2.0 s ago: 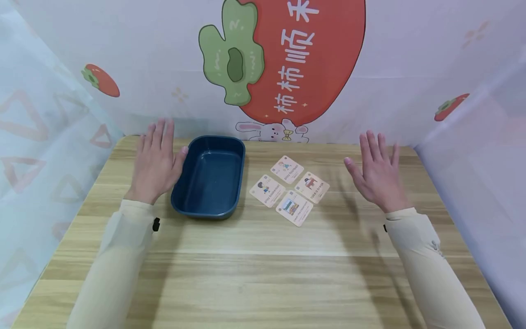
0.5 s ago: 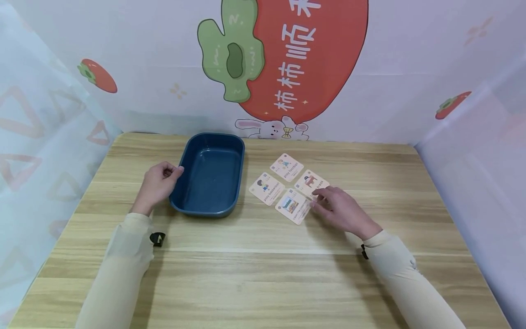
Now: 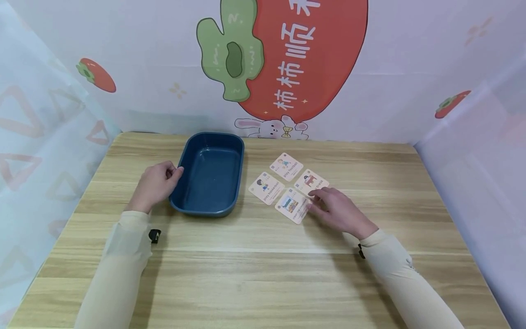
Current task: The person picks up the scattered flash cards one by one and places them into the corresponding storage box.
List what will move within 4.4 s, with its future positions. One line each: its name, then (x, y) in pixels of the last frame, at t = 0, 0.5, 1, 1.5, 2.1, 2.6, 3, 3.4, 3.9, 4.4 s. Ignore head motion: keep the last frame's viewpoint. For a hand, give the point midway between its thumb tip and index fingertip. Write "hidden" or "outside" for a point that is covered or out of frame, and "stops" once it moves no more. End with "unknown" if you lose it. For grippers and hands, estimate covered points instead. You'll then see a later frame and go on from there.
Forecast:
right hand: (309, 202) (302, 208) (301, 212) (303, 213) (305, 214) (306, 214) (307, 211) (306, 213) (311, 203) (315, 203)

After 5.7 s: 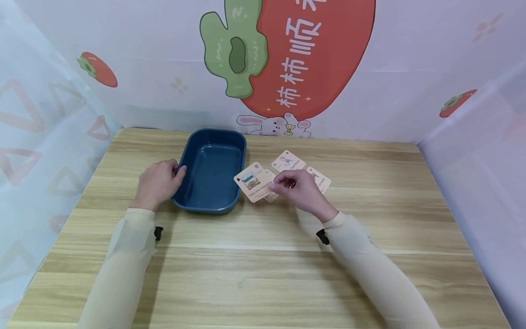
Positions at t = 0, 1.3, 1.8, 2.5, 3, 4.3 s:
flash card with blue and brown picture: (255, 182) (222, 177) (220, 182) (217, 182) (222, 187) (211, 192)
right hand: (271, 188) (237, 180) (233, 184) (230, 185) (230, 186) (247, 180)

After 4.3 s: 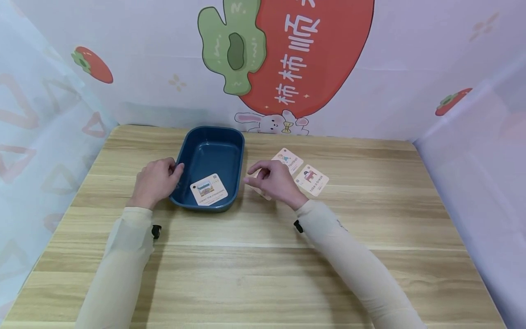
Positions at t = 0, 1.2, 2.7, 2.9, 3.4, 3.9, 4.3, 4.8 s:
"play basketball" flash card: (259, 187) (266, 183) (268, 182) (269, 182) (271, 184) (276, 174) (272, 178) (272, 183)
right hand: (246, 178) (279, 185) (276, 187) (279, 186) (283, 184) (285, 187) (285, 186) (284, 182)

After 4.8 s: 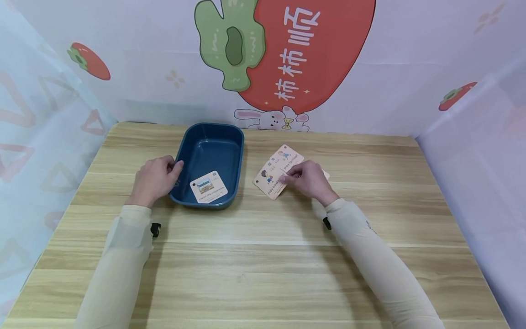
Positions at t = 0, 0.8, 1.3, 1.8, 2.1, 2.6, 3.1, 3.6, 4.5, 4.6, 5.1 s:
"play basketball" flash card: (272, 180) (272, 169) (268, 165) (259, 164) (250, 164) (234, 169) (234, 168) (228, 173) (224, 180) stops
right hand: (284, 180) (286, 179) (283, 175) (274, 174) (265, 174) (250, 178) (248, 180) (242, 182) (236, 184) stops

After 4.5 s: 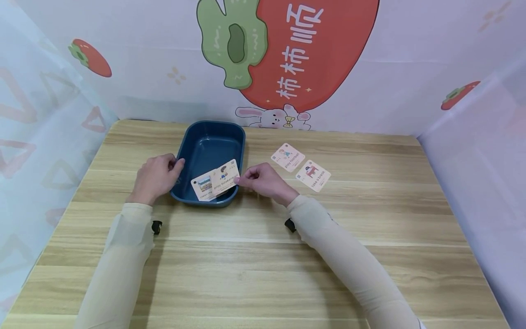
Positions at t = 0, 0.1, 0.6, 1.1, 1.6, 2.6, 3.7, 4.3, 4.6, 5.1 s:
"play basketball" flash card: (225, 178) (226, 178) (224, 181) (215, 186) stops
right hand: (237, 182) (237, 183) (236, 184) (237, 185) (248, 183) (313, 177) (322, 180) stops

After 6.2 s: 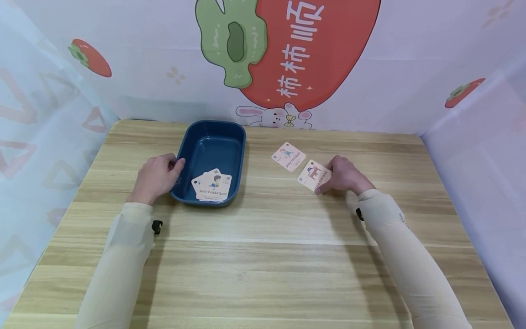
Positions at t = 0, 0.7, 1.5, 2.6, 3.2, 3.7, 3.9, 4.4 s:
"take a break" flash card: (314, 175) (315, 176) (311, 167) (307, 168) (294, 166) (280, 167) (274, 166) (263, 163)
right hand: (322, 182) (330, 172) (326, 175) (323, 180) (312, 176) (298, 175) (292, 175) (281, 176)

